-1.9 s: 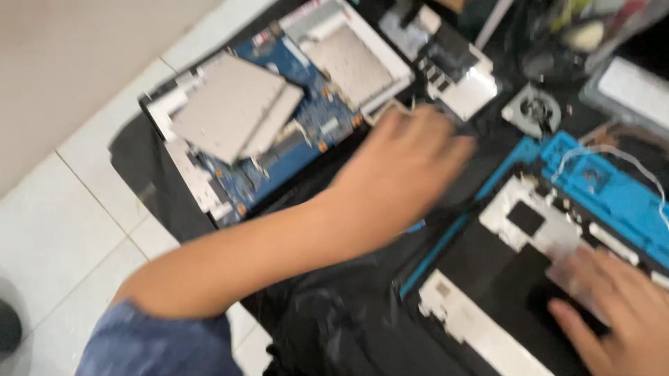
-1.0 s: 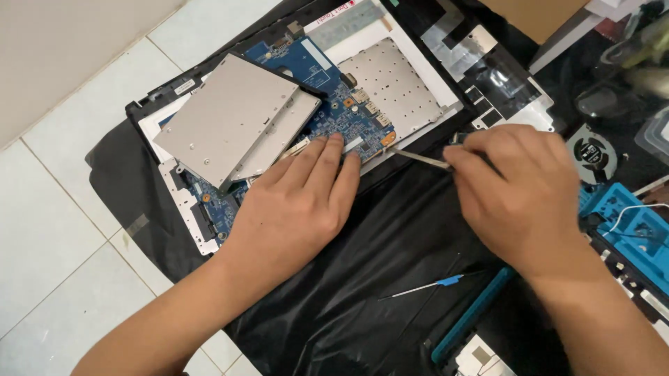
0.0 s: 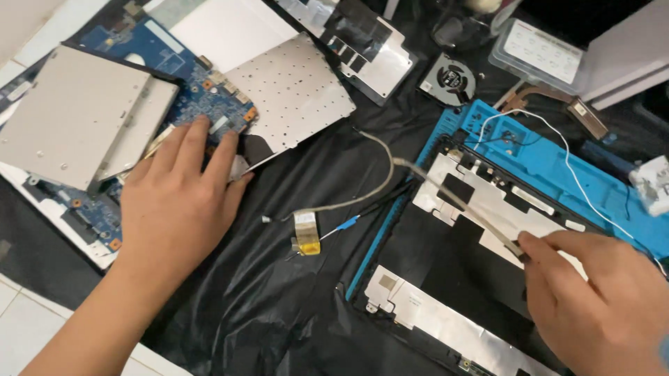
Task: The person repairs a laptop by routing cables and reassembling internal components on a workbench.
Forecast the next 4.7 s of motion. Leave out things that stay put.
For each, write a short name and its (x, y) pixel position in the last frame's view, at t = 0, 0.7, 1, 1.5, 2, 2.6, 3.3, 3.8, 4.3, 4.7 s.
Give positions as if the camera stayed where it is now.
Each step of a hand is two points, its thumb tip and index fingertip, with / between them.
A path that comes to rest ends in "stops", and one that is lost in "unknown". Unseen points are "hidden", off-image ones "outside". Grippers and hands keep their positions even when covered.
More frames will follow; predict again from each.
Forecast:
grey branched display cable: (402, 164) (502, 262) (521, 274) (533, 273) (621, 368) (658, 364) (650, 357) outside outside outside
left hand: (244, 177)/(230, 134) (427, 278)/(426, 234) (449, 276)/(455, 272) (482, 275)/(481, 268) (596, 365)/(595, 347) (557, 360)/(577, 350) (549, 363)/(543, 350) (567, 339)/(557, 330) (610, 317)/(632, 312) (582, 270)/(620, 266)
right hand: (534, 254)/(528, 246) (604, 349)/(608, 342) (583, 373)/(606, 359) outside/(602, 368) (585, 351)/(600, 339) (616, 324)/(647, 304) (612, 314)/(645, 304) (628, 340)/outside (649, 323)/(660, 319) outside

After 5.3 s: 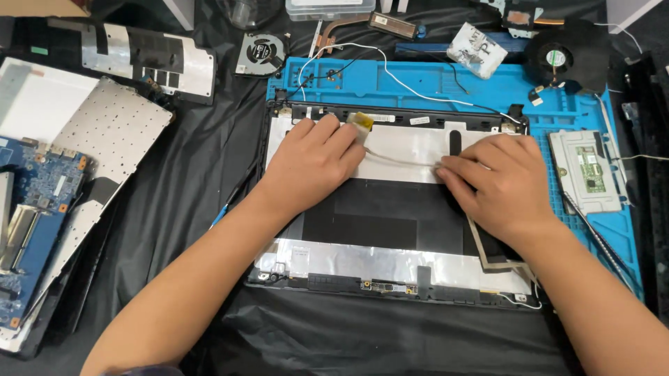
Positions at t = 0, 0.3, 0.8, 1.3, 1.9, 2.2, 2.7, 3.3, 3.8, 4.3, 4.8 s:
grey branched display cable: (431, 166) (434, 171) (464, 166) (466, 171) (449, 172) (453, 168) (450, 166) (442, 159) (451, 159) (447, 163) (444, 163)
left hand: (348, 156)/(349, 153) (352, 162)/(356, 150) (393, 210)/(398, 181) (407, 257)/(430, 235) (396, 271)/(404, 268) (396, 265)/(397, 262) (405, 267)/(410, 247) (408, 268)/(405, 245) (394, 281)/(410, 257) (393, 300)/(399, 285) (394, 297)/(396, 288)
right hand: (440, 176)/(441, 167) (444, 174)/(447, 166) (565, 185)/(567, 168) (496, 294)/(513, 294) (464, 295)/(450, 281) (435, 326)/(422, 316) (428, 339)/(422, 326) (452, 331)/(435, 309) (448, 316)/(440, 298) (432, 313)/(428, 297) (431, 315)/(425, 297)

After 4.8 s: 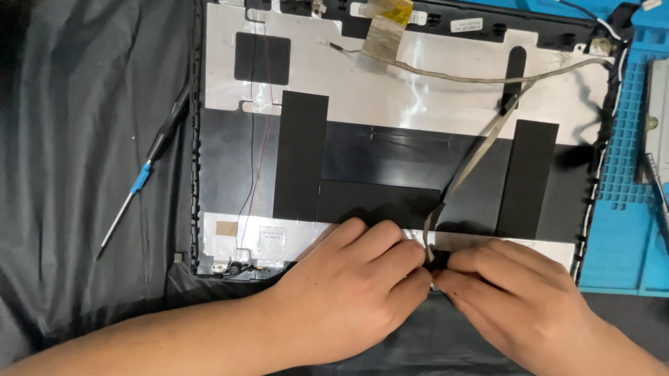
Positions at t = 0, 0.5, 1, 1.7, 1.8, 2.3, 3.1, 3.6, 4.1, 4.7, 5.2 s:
grey branched display cable: (526, 84) (525, 90) (548, 87) (496, 79) (508, 88) (498, 92) (491, 78) (494, 89) (493, 94) (486, 97) (480, 97)
metal tweezers with ribbed grip: (660, 198) (660, 198) (660, 198) outside outside (516, 304) (526, 274) (529, 265) (522, 307) (523, 294) (521, 297)
left hand: (407, 299)/(410, 282) (408, 303)/(411, 284) (411, 303)/(444, 281) (413, 303)/(432, 276) (415, 307)/(438, 275) (403, 330)/(407, 286) (390, 308)/(398, 292) (395, 299)/(406, 288) (406, 304)/(402, 290) (405, 313)/(394, 298) (401, 312)/(394, 295)
right hand: (450, 298)/(445, 279) (459, 292)/(445, 272) (630, 224)/(655, 201) outside outside (512, 311)/(522, 287) (498, 293)/(505, 269) (501, 280)/(515, 254) (473, 311)/(480, 289) (488, 303)/(503, 282) (488, 301)/(501, 281)

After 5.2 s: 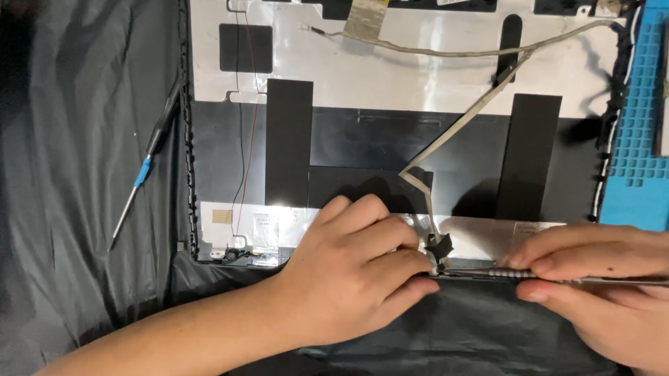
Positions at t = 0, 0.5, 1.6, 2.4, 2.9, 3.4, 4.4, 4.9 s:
metal tweezers with ribbed grip: (559, 279) (553, 281) (531, 286) stops
left hand: (427, 290)/(420, 273) (419, 284)/(420, 260) (412, 281)/(420, 264) (412, 281)/(420, 266) (410, 279)/(418, 264) (410, 278)/(415, 266) (411, 276)/(415, 263) (409, 277)/(417, 259)
right hand: (522, 282)/(539, 261) (515, 286)/(532, 266) (507, 297)/(524, 274) (509, 298)/(524, 274) (514, 297)/(530, 271) (507, 300)/(522, 276) (512, 294)/(528, 273) (507, 300)/(523, 277)

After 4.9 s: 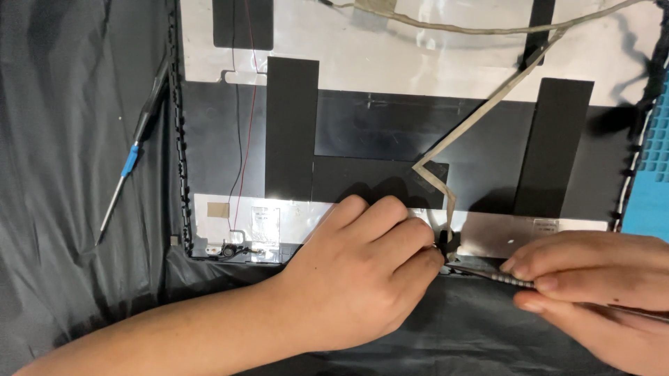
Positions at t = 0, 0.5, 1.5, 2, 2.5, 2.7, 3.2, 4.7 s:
metal tweezers with ribbed grip: (544, 288) (543, 287) (536, 295) (535, 295) (532, 299) (535, 299) (543, 287) (550, 286)
left hand: (418, 281)/(426, 260) (418, 281)/(426, 260) (418, 280)/(424, 263) (420, 281)/(419, 267) (422, 282)/(421, 267) (423, 284)/(421, 268) (425, 280)/(426, 269) (419, 282)/(429, 276)
right hand: (519, 300)/(541, 278) (523, 299)/(541, 278) (516, 305)/(533, 284) (517, 304)/(535, 286) (508, 313)/(530, 291) (512, 311)/(538, 290) (526, 304)/(546, 284) (525, 301)/(542, 273)

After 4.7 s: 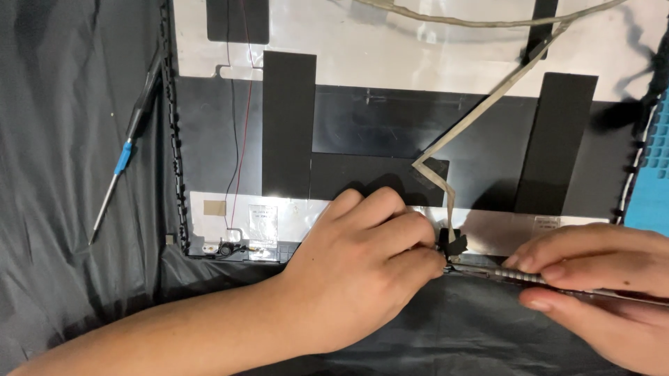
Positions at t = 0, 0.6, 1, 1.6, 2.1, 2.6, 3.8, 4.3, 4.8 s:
metal tweezers with ribbed grip: (554, 284) (555, 285) (560, 286) (565, 293) (566, 293) (569, 291) (540, 311) (568, 311) (566, 307)
left hand: (422, 278)/(432, 272) (433, 277)/(427, 272) (437, 276)/(431, 270) (445, 279)/(439, 273) (447, 280)/(441, 275) (452, 276)/(447, 267) (442, 286)/(436, 281) (446, 291)/(438, 288) (447, 295)/(437, 293)
right hand: (529, 299)/(546, 271) (531, 300)/(547, 274) (544, 303)/(569, 274) (558, 314)/(593, 283) (559, 312)/(595, 281) (567, 314)/(608, 281) (542, 334)/(585, 318) (569, 340)/(611, 310) (562, 335)/(595, 302)

